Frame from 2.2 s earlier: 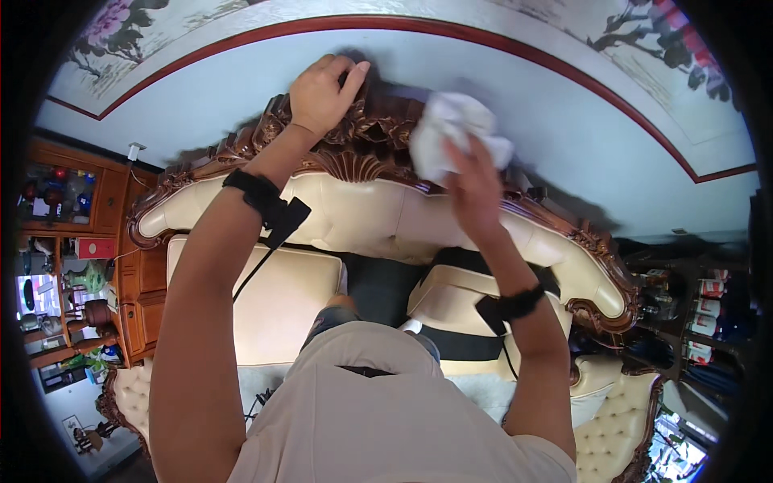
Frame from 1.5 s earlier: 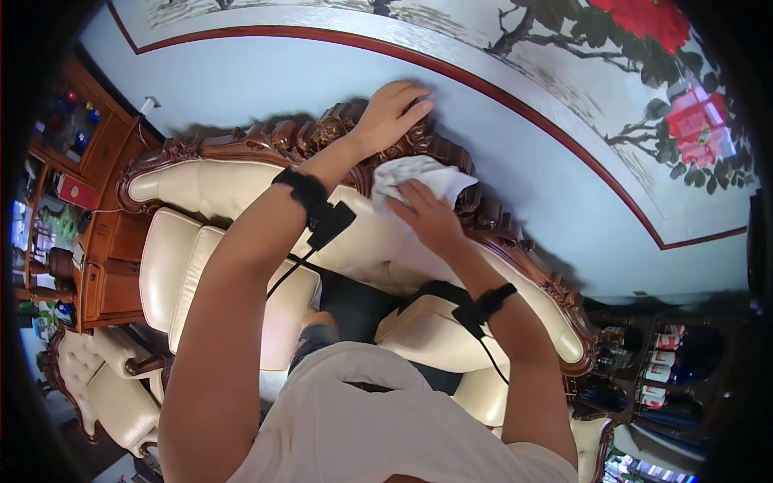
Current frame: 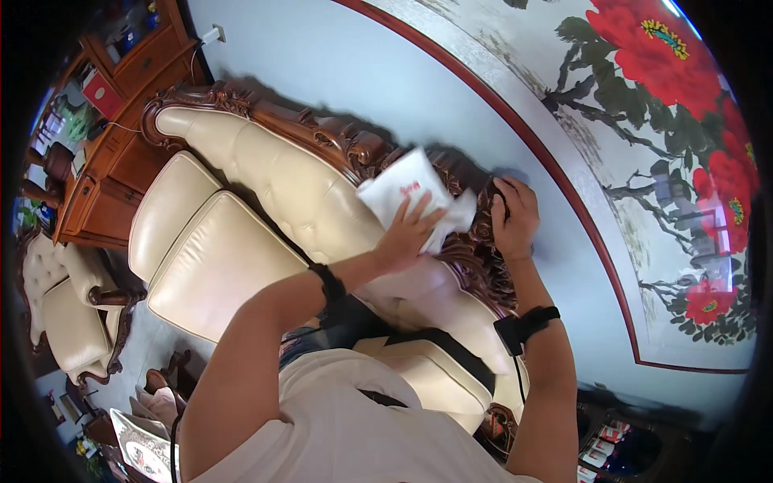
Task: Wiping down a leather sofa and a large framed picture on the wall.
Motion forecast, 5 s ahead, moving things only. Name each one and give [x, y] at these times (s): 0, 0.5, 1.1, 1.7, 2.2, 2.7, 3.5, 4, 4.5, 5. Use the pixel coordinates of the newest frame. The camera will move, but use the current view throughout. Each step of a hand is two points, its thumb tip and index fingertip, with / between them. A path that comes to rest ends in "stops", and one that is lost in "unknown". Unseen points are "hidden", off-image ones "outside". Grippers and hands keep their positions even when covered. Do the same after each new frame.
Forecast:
white cleaning cloth: [413, 198] [423, 247] [361, 193] [302, 191] [315, 189] [366, 158] [433, 174] [318, 133] [328, 169] [251, 138]
left hand: [431, 250]/[436, 222] [432, 275]/[446, 254] [404, 191]/[381, 181] [323, 188]/[305, 174] [326, 192]/[320, 179] [408, 162]/[412, 147] [468, 182]/[471, 171] [316, 133]/[315, 127] [364, 198]/[353, 192] [272, 137]/[267, 137]
right hand: [497, 196]/[497, 181] [497, 192]/[496, 178] [514, 195]/[513, 184] [502, 192]/[498, 178] [503, 198]/[502, 183] [499, 199]/[499, 183] [504, 195]/[511, 173] [510, 197]/[513, 179] [436, 201]/[437, 167] [429, 210]/[429, 167]

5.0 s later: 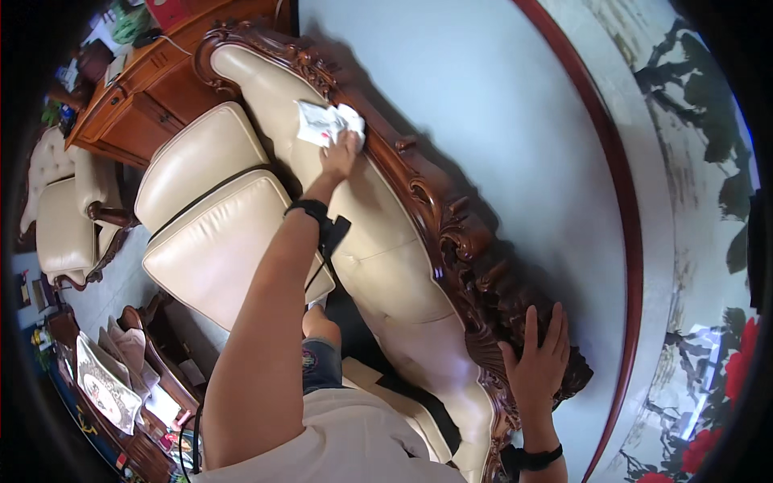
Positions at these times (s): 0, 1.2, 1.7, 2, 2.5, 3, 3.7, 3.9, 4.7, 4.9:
white cleaning cloth: [330, 124] [311, 153] [309, 115] [351, 160] [423, 259] [449, 205] [387, 176] [379, 121] [309, 122] [264, 98]
left hand: [356, 136]/[349, 129] [330, 168]/[325, 145] [330, 130]/[335, 112] [369, 194]/[377, 167] [413, 252]/[430, 226] [476, 225]/[478, 212] [376, 162]/[378, 155] [391, 112]/[379, 86] [324, 133]/[322, 121] [266, 103]/[262, 100]
right hand: [508, 341]/[534, 306] [516, 336]/[536, 303] [519, 342]/[540, 315] [516, 339]/[536, 306] [512, 322]/[532, 291] [515, 327]/[537, 296] [515, 335]/[536, 302] stops

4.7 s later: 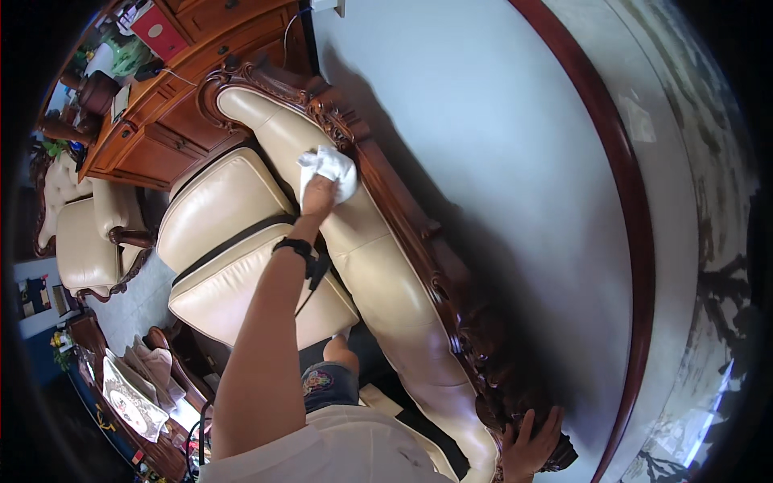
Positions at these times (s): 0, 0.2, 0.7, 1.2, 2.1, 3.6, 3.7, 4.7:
white cleaning cloth: [329, 173] [278, 144] [304, 141] [362, 236] [453, 393] [488, 436] [489, 439] [483, 444]
left hand: [344, 185]/[342, 171] [282, 151]/[277, 146] [342, 165]/[341, 155] [383, 275]/[383, 268] [457, 419]/[467, 413] [544, 440]/[563, 436] [546, 440]/[565, 435] [554, 440]/[568, 437]
right hand: [514, 426]/[537, 409] [511, 424]/[535, 407] [520, 430]/[542, 414] [516, 417]/[536, 399] [469, 453]/[488, 445] [471, 439]/[484, 437] stops

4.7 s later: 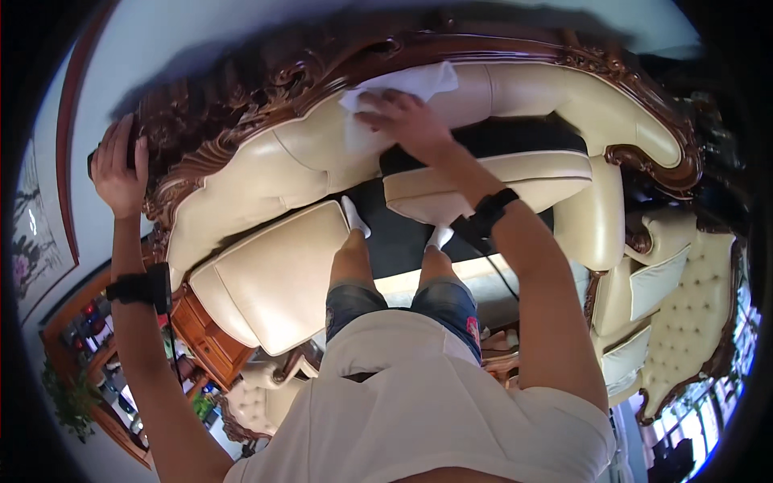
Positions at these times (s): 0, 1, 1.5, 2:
white cleaning cloth: [393, 99] [438, 103] [437, 98] [458, 159]
right hand: [384, 128]/[360, 113] [427, 97]/[399, 78] [457, 90]/[432, 73] [473, 169]/[457, 157]

